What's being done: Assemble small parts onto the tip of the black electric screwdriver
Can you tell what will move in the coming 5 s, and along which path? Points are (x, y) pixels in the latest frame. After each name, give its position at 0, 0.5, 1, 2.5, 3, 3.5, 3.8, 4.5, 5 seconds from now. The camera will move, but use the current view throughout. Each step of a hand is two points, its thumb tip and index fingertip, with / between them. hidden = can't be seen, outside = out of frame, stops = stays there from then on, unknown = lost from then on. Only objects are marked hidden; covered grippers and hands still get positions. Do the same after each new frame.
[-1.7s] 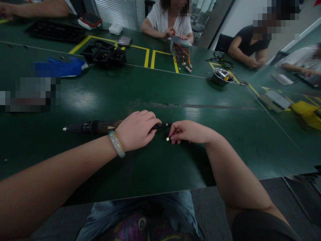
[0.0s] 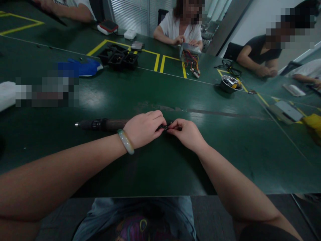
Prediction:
black corded electric screwdriver: (122, 125) (121, 124) (121, 127) (254, 124) (253, 122) (251, 121) (213, 113) (133, 115) (133, 120)
left hand: (163, 128)/(164, 125) (165, 129)/(163, 125) (165, 131)/(164, 127) (165, 163)/(162, 159) (165, 162)/(162, 157) (166, 161)/(163, 157) (166, 162)/(163, 158) (162, 118)/(167, 107) (162, 126)/(166, 111)
right hand: (169, 131)/(169, 130) (169, 128)/(168, 126) (169, 129)/(166, 127) (275, 145)/(278, 138) (249, 119)/(260, 121) (248, 120)/(255, 121) (211, 112)/(215, 110) (173, 114)/(178, 107) (189, 121)/(194, 124)

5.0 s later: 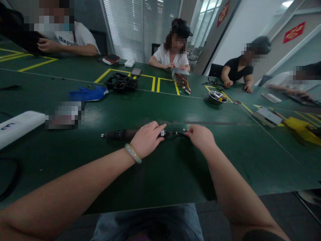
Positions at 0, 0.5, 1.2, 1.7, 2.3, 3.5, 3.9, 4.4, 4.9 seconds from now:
black corded electric screwdriver: (137, 135) (136, 139) (138, 139) (140, 140) (135, 139) (131, 138) stops
left hand: (164, 138)/(166, 126) (166, 144)/(169, 136) (169, 143)/(170, 137) (174, 141)/(172, 137) (165, 143)/(166, 140) stops
right hand: (186, 132)/(191, 134) (179, 141)/(181, 140) (179, 141)/(180, 141) (178, 141)/(180, 142) (173, 146)/(175, 146) (169, 143)/(171, 145) stops

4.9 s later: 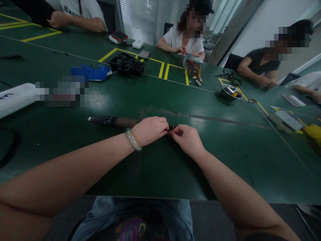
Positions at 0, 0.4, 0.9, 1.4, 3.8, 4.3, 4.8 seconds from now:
black corded electric screwdriver: (130, 124) (131, 124) (130, 124) (130, 124) (262, 140) (257, 137) (201, 117)
left hand: (168, 132)/(168, 130) (168, 132)/(168, 129) (168, 131)/(169, 129) (168, 131)/(170, 129) (169, 170)/(162, 165) stops
right hand: (172, 133)/(173, 135) (171, 132)/(174, 132) (173, 130)/(174, 131) (173, 131)/(174, 133) (281, 165)/(291, 162) (261, 141)/(270, 144) (207, 123)/(210, 118)

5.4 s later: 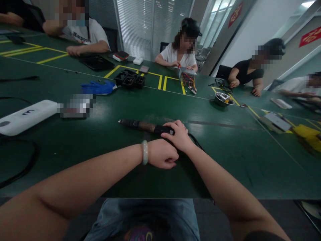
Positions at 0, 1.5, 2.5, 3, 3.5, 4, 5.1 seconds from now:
black corded electric screwdriver: (152, 128) (149, 130) (149, 130) (145, 129) (141, 128) stops
left hand: (174, 164)/(167, 162) (173, 174)/(168, 171) (179, 152)/(180, 147) (174, 140)/(177, 133) (169, 135)/(169, 131) stops
right hand: (162, 134)/(164, 126) (155, 135)/(159, 123) (181, 142)/(181, 138) (181, 132)/(184, 136) (184, 140)/(186, 136) (180, 139)/(181, 140) (176, 136)/(178, 137)

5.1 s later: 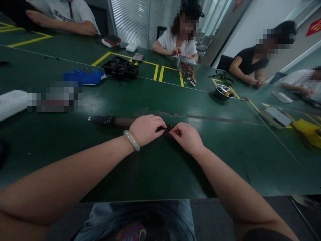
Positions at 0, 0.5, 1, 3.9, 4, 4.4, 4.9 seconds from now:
black corded electric screwdriver: (129, 123) (129, 124) (129, 124) (251, 128) (250, 128) (227, 121) (149, 126)
left hand: (165, 130)/(166, 127) (165, 130)/(166, 127) (165, 130)/(166, 128) (169, 165)/(162, 161) (169, 165)/(162, 161) (170, 165)/(163, 160) (163, 139)/(175, 124)
right hand: (171, 132)/(173, 133) (170, 132)/(173, 133) (170, 131)/(171, 130) (251, 135)/(267, 137) (251, 135)/(266, 135) (231, 129)/(239, 126) (163, 133)/(166, 121)

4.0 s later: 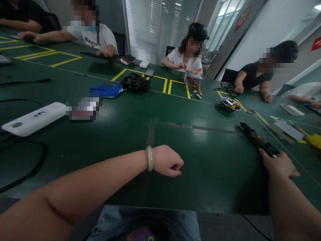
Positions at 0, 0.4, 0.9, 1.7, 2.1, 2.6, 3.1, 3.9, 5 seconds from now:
black corded electric screwdriver: (259, 141) (235, 133) (161, 136) (147, 136) (144, 137) (142, 137) (142, 138) (142, 138) (145, 142)
left hand: (180, 174)/(173, 169) (180, 174)/(173, 169) (173, 148)/(185, 135) (175, 144)/(179, 136) (177, 144)/(175, 139) (178, 143)/(176, 141) (177, 142)/(175, 142) (169, 149)/(172, 139) (179, 148)/(178, 144)
right hand: (261, 148)/(277, 150) (238, 141)/(247, 139) (173, 142)/(176, 131) (193, 156)/(196, 156) (193, 132)/(194, 133) (181, 151)/(182, 150) (181, 153)/(182, 152) (186, 145)/(188, 145) (187, 149)/(188, 151)

